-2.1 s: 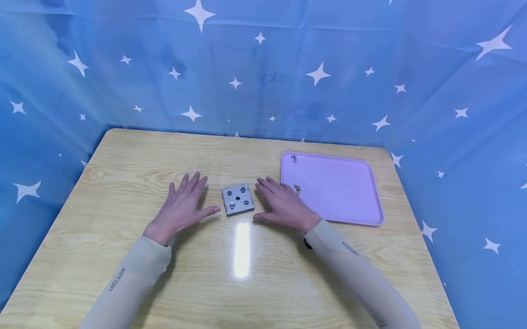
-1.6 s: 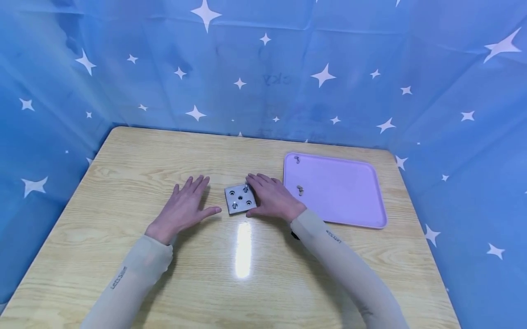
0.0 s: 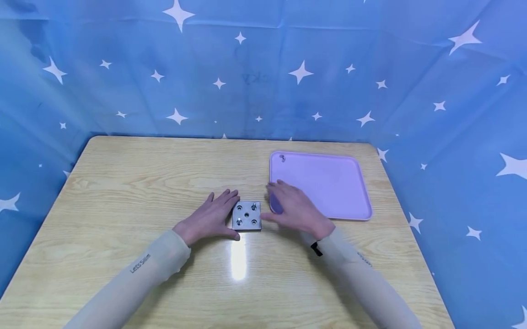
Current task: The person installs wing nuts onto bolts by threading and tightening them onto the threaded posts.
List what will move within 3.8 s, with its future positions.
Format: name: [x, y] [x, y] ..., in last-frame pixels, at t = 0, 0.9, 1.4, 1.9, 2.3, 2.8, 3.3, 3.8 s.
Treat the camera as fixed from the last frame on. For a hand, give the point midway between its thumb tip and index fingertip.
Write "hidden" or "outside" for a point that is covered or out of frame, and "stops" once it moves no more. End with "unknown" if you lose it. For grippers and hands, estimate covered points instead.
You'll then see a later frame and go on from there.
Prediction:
metal wing nut: [286, 187] [287, 186] [288, 186] [271, 197] [257, 201] stops
right hand: [271, 200] [292, 189] [293, 188] [277, 199] [263, 201] stops

